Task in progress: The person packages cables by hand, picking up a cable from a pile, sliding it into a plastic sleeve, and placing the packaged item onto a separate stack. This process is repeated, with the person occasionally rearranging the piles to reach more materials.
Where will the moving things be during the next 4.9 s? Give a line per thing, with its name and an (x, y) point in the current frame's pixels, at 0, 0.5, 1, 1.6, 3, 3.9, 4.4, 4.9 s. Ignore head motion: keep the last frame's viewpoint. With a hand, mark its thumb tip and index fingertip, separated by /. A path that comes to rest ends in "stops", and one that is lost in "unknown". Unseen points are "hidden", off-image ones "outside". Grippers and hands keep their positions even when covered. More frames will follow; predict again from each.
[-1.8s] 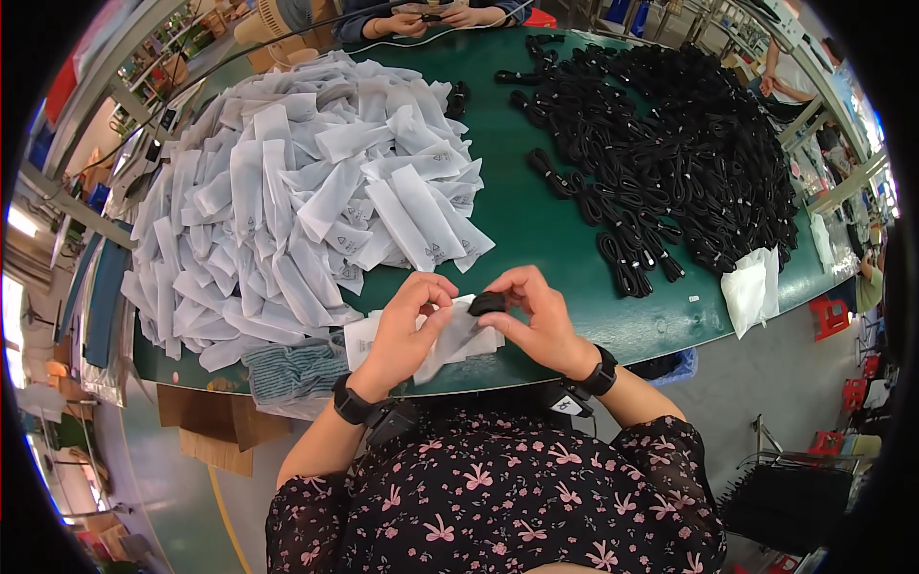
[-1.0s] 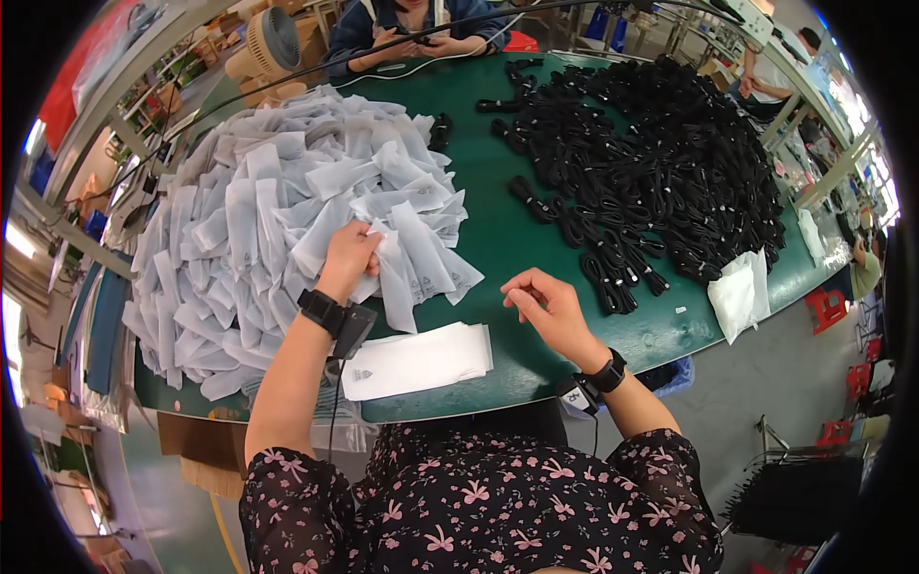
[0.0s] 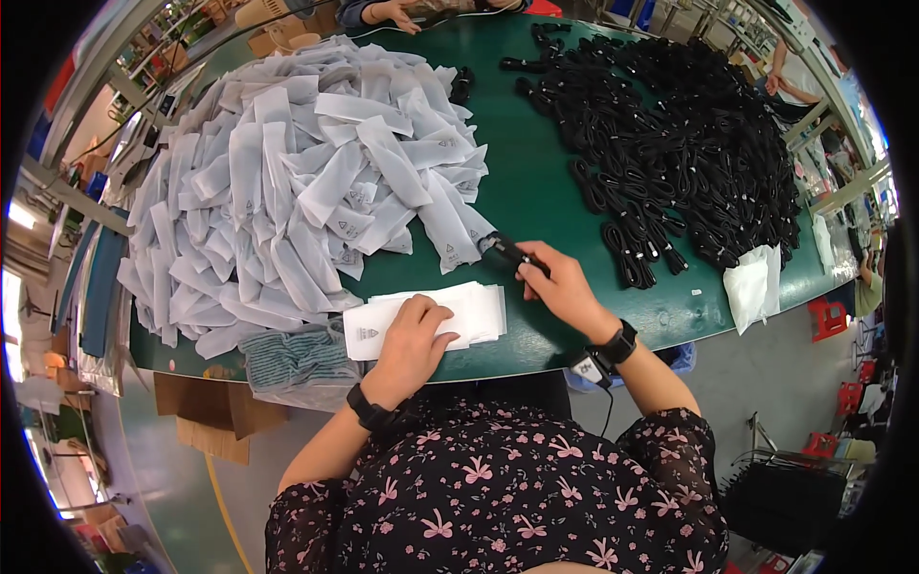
coiled black cable: (514, 255) (499, 307) (492, 335) (471, 335) hidden hidden hidden hidden
white plastic sleeve: (409, 324) (407, 326) (406, 329) (410, 331) (394, 219) (394, 219) hidden hidden
coiled black cable: hidden hidden hidden hidden (542, 279) (498, 315) hidden hidden
white plastic sleeve: hidden hidden hidden hidden (409, 327) (417, 326) (391, 222) (403, 232)
coiled black cable: hidden hidden hidden hidden hidden hidden (640, 256) (585, 269)
left hand: (452, 333)/(447, 318) (450, 323)/(445, 316) (449, 323)/(447, 319) (445, 319)/(442, 316) (441, 324)/(438, 319) (454, 318)/(450, 313) (331, 206)/(335, 201) (448, 329)/(446, 320)
right hand: (521, 276)/(514, 254) (509, 322)/(501, 293) (495, 342)/(485, 320) (485, 350)/(478, 331) (558, 297)/(552, 280) (486, 324)/(484, 299) (557, 268)/(564, 243) (593, 286)/(598, 275)

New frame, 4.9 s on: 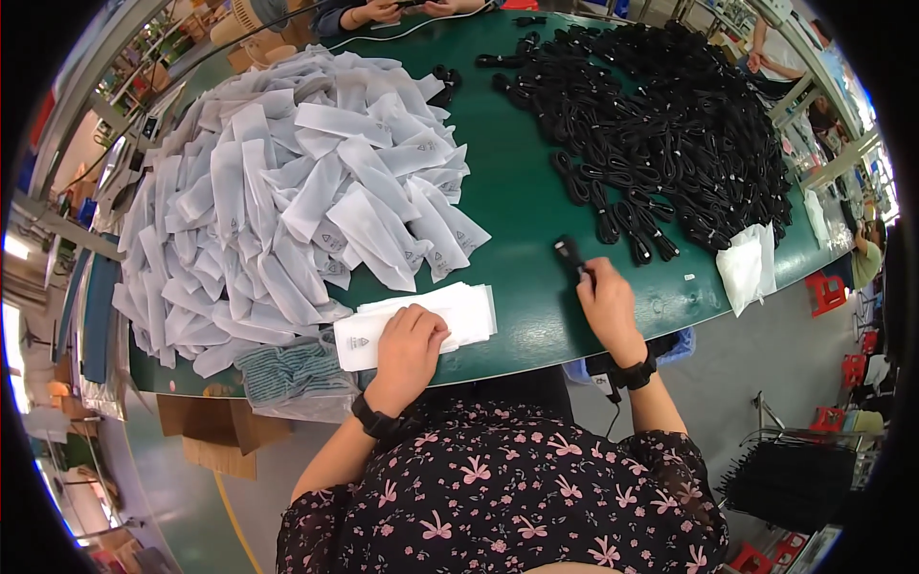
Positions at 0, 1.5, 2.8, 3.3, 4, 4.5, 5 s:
white plastic sleeve: (399, 333) (342, 217) (342, 217) hidden hidden hidden hidden
coiled black cable: hidden (612, 209) (477, 314) hidden hidden hidden hidden
white plastic sleeve: hidden (425, 322) (427, 331) (346, 230) stops
coiled black cable: hidden hidden (637, 233) (635, 226) (482, 328) stops
white plastic sleeve: hidden hidden hidden (433, 321) (402, 331) stops
left hand: (440, 331)/(437, 323) (378, 268)/(374, 245) (442, 314)/(439, 309) (400, 305)/(399, 288) (435, 325)/(432, 321) (448, 337)/(448, 331) (445, 332)/(443, 328)
right hand: (585, 279)/(588, 268) (603, 240)/(608, 217) (484, 329)/(474, 304) (640, 250)/(649, 235) (515, 336)/(506, 324) (502, 319)/(491, 331) (497, 325)/(486, 315)

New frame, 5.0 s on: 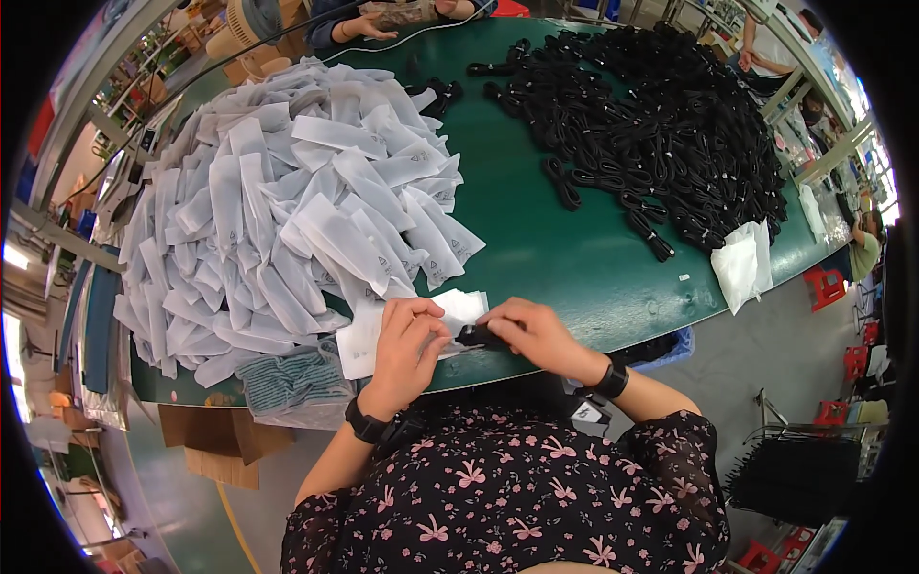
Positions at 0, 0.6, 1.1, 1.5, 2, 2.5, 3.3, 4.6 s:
coiled black cable: (481, 337) (443, 315) hidden hidden hidden hidden hidden hidden
white plastic sleeve: (401, 342) (423, 310) (389, 203) stops
coiled black cable: (649, 237) (649, 237) (630, 232) (561, 268) (479, 320) (479, 332) (451, 294) hidden
white plastic sleeve: hidden hidden (407, 334) (407, 334) (396, 338) (393, 340) (423, 316) (374, 218)
coiled black cable: hidden (648, 206) (612, 205) (513, 243) (513, 243) (513, 243) (513, 243) (473, 330)
left hand: (442, 339)/(440, 336) (405, 284)/(403, 284) (430, 331)/(428, 311) (448, 339)/(442, 327) (432, 329)/(428, 326) (443, 337)/(443, 333) (433, 284)/(435, 285) (436, 331)/(431, 329)
right hand: (493, 331)/(482, 322) (477, 322)/(465, 291) (619, 243)/(628, 208) (572, 283)/(574, 249) (489, 333)/(479, 307) (479, 338)/(471, 323) (464, 313)/(450, 285) (494, 338)/(480, 316)

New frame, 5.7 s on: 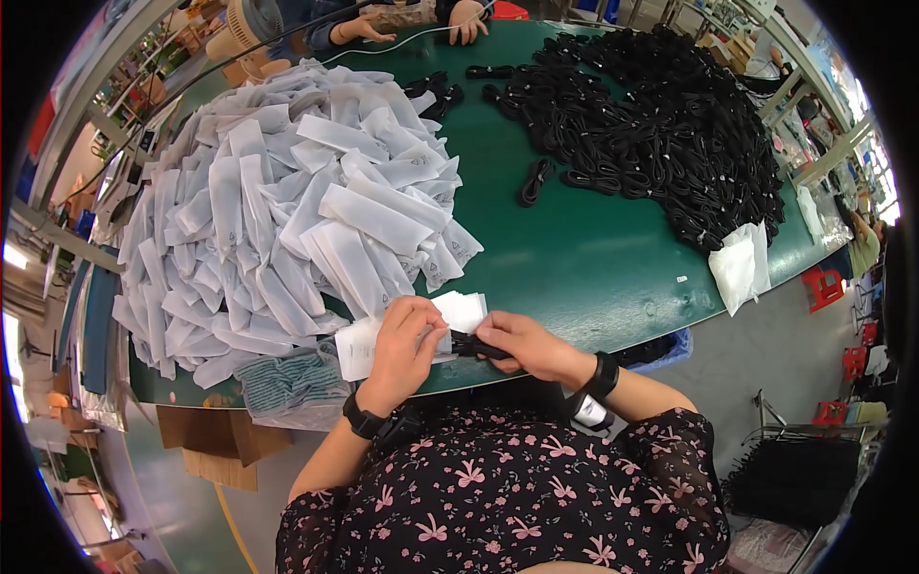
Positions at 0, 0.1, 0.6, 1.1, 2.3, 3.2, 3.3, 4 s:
coiled black cable: (478, 346) (473, 345) (471, 309) hidden hidden hidden hidden hidden
white plastic sleeve: (393, 343) (394, 344) (421, 328) (428, 275) hidden (357, 270) stops
bunch of black cables: hidden hidden (617, 177) (617, 177) (619, 201) (620, 210) stops
coiled black cable: hidden hidden hidden hidden hidden (559, 251) (555, 256) (477, 334)
white plastic sleeve: hidden hidden hidden (418, 328) (418, 328) (418, 328) (418, 328) (403, 340)
left hand: (438, 330)/(437, 327) (436, 328)/(433, 324) (434, 308)/(431, 307) (383, 238)/(394, 230) (434, 335)/(433, 322) (450, 335)/(446, 329) (451, 336)/(446, 329) (440, 335)/(434, 329)
right hand: (480, 336)/(477, 342) (477, 340)/(473, 331) (465, 331)/(461, 305) (498, 266)/(504, 235) (580, 201)/(613, 179) (575, 271)/(580, 258) (572, 272)/(578, 259) (498, 346)/(502, 330)

